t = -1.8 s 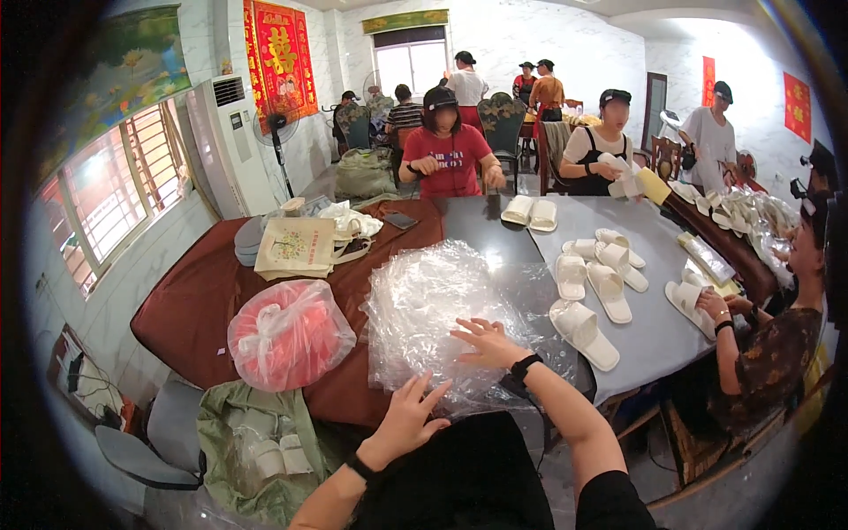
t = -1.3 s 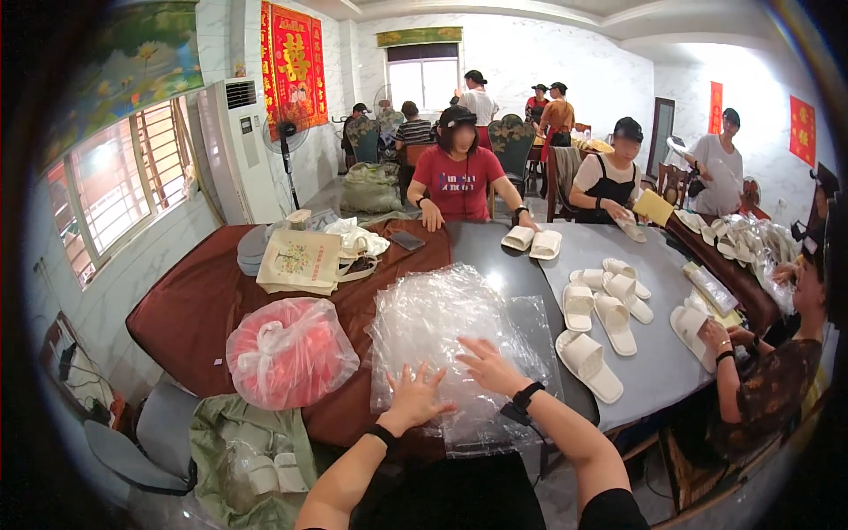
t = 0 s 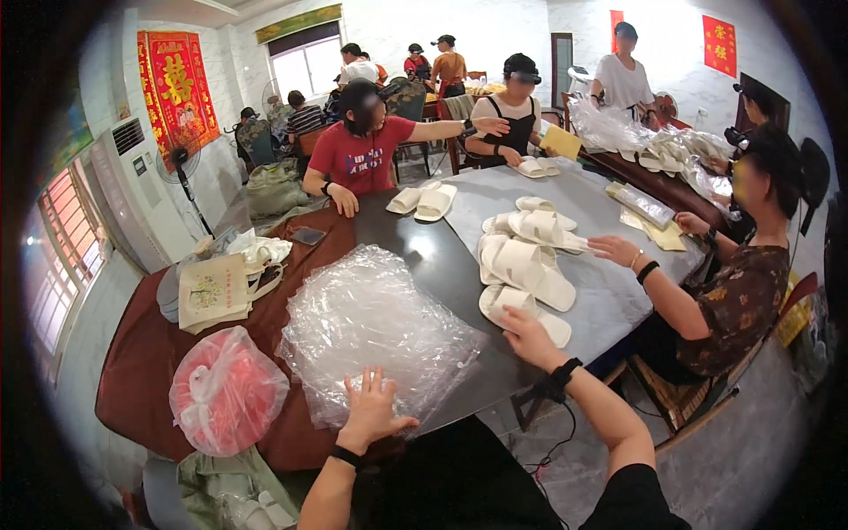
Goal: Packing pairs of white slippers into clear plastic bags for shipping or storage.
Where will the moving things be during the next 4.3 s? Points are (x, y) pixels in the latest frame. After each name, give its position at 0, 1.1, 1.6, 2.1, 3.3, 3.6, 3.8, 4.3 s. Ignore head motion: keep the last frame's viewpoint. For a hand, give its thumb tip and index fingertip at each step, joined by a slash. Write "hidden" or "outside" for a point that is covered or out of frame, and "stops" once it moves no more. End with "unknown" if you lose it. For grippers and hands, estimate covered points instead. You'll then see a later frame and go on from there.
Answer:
pair of white slippers: (533, 262) (539, 251) (509, 318) (464, 402) (453, 372) (456, 371) (453, 377) (461, 380)
left hand: (419, 423)/(391, 384) (398, 407)/(392, 393) (385, 390)/(386, 378) (382, 387)/(387, 372) (395, 388)/(391, 380) (387, 394)/(381, 375) (394, 397)/(385, 373) (384, 371)/(378, 363)
right hand: (506, 334)/(498, 316) (552, 249)/(548, 241) (540, 309)/(532, 300) (490, 384)/(468, 381) (471, 362)/(462, 358) (470, 368)/(460, 361) (467, 372)/(456, 364) (479, 372)/(465, 363)

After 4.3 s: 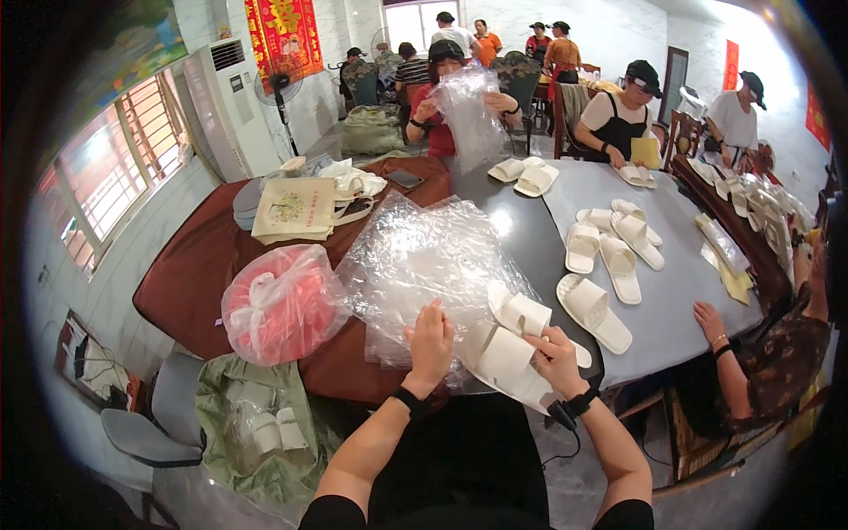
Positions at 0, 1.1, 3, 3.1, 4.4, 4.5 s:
pair of white slippers: (522, 350) (514, 340) (502, 345) (502, 345) (452, 305) (456, 307)
clear plastic bag: (431, 291) (449, 288) (460, 304) (459, 305) (447, 313) (455, 314)
left hand: (449, 322)/(444, 313) (463, 335)/(474, 309) (484, 353)/(511, 326) (484, 355)/(513, 328) (452, 386)/(462, 343) (454, 392)/(470, 354)
right hand: (537, 350)/(527, 337) (531, 333)/(526, 323) (499, 354)/(497, 341) (499, 354)/(497, 340) (451, 349)/(451, 319) (451, 358)/(451, 327)

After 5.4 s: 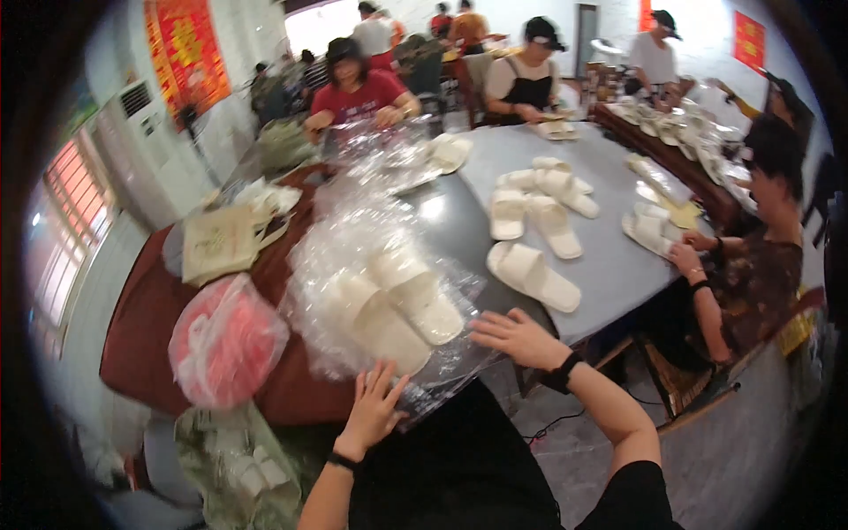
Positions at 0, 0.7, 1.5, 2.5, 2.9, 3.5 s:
pair of white slippers: (398, 310) (391, 317) (385, 324) (362, 313) (356, 330) (376, 336)
clear plastic bag: (398, 318) (393, 319) (385, 322) (370, 311) (359, 332) (377, 338)
left hand: (402, 419)/(408, 379) (366, 402)/(377, 391) (355, 382)/(350, 366) (364, 369)/(346, 347) (328, 365)/(331, 347) (386, 390)/(379, 360)
right hand: (504, 343)/(475, 333) (465, 375)/(458, 363) (448, 340)/(457, 337) (400, 343)/(392, 345) (393, 389)/(383, 350) (401, 385)/(396, 346)

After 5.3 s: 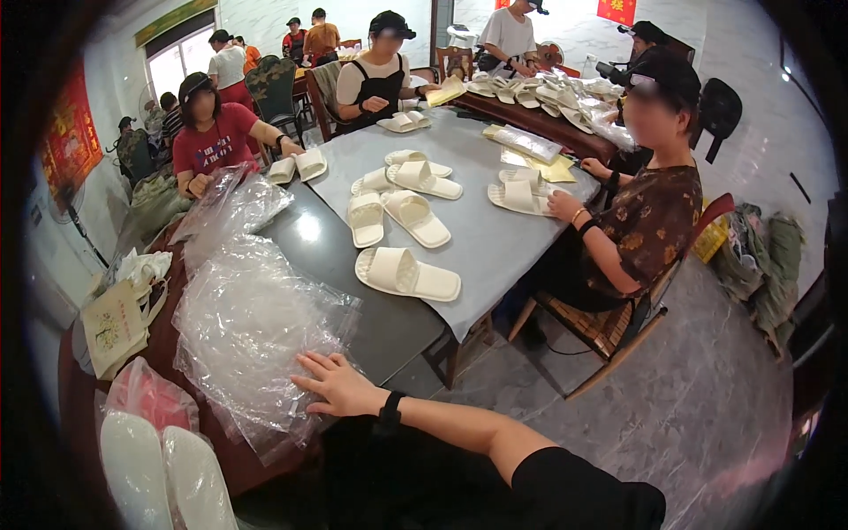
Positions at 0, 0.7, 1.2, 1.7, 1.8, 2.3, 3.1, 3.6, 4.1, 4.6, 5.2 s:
pair of white slippers: (164, 477) hidden outside hidden hidden hidden outside outside stops
clear plastic bag: (164, 464) hidden outside hidden hidden hidden outside outside stops
right hand: (311, 408)/(295, 375) (327, 393)/(304, 368) (328, 390)/(312, 364) (309, 407)/(293, 376) (306, 410)/(289, 379) (312, 410)/(294, 381) (327, 392)/(310, 367) (304, 410)/(292, 385) (315, 397)/(301, 370) (320, 386)/(303, 364) (311, 396)/(291, 367)

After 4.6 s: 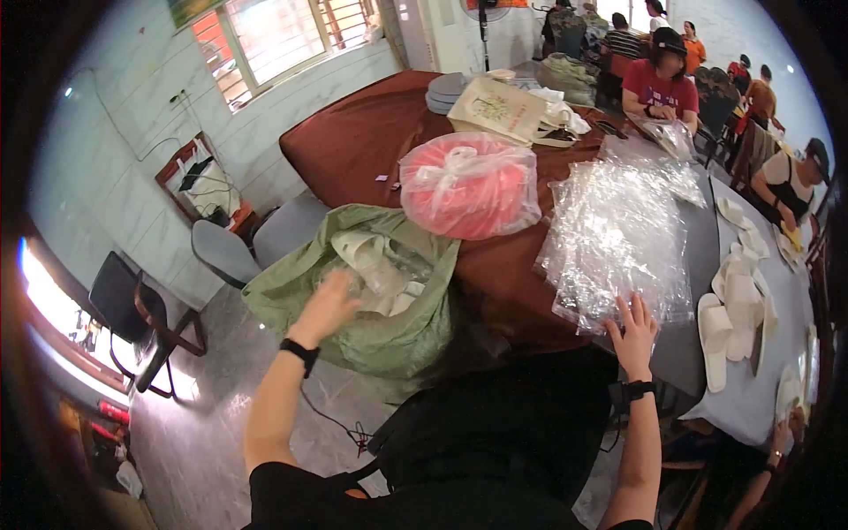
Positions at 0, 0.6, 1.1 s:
left hand: (354, 303)/(350, 276) (410, 366)/(428, 332) (581, 335)/(604, 301)
right hand: (610, 324)/(621, 300) (606, 320)/(618, 292) (630, 309)/(640, 284)

